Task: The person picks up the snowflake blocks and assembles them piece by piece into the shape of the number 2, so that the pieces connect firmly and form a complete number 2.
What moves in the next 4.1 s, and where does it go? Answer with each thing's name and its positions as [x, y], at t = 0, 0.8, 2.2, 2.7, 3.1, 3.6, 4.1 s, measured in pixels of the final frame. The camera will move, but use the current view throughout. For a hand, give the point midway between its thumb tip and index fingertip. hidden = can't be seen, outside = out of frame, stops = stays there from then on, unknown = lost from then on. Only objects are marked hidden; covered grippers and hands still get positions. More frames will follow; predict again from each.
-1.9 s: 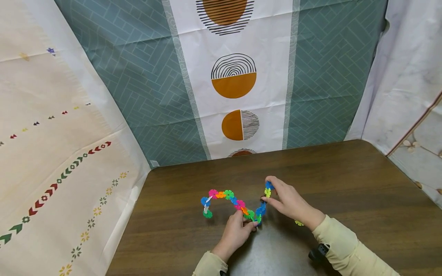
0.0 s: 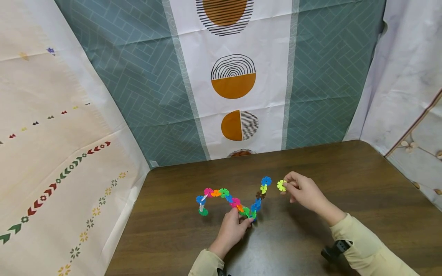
yellow-green snowflake block: [282, 186] [275, 177] [274, 179] [275, 179] [276, 181] [278, 182] [284, 194]
right hand: [281, 186] [274, 175] [272, 180] [272, 181] [273, 183] [277, 187] [282, 191]

